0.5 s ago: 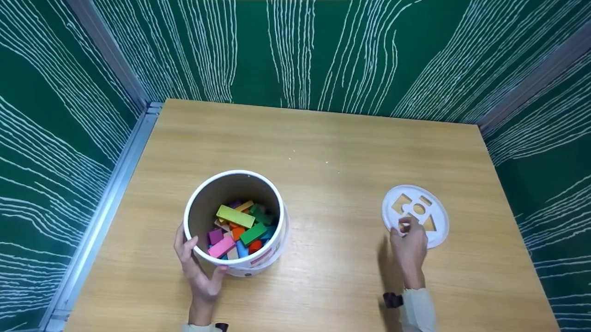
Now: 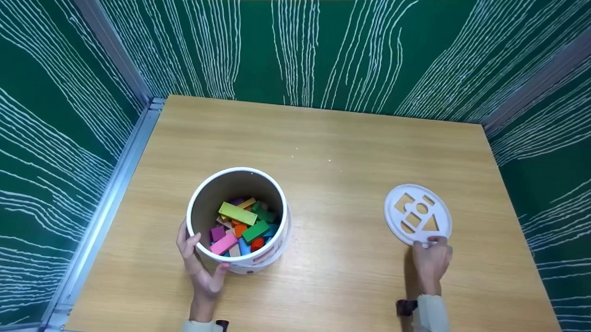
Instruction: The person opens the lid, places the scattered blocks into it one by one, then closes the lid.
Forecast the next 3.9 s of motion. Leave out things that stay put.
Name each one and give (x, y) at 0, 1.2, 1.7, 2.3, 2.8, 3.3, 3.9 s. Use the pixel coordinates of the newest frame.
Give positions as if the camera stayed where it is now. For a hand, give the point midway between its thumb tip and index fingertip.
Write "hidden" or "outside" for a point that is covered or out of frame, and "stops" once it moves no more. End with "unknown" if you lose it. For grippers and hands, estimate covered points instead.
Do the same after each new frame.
white round shape-sorter lid: (417, 214) (401, 219) (392, 209) (364, 191) (335, 182) (275, 190) (236, 214)
right hand: (435, 240) (448, 238) (430, 223) (384, 216) (357, 217) (315, 221) (285, 227)

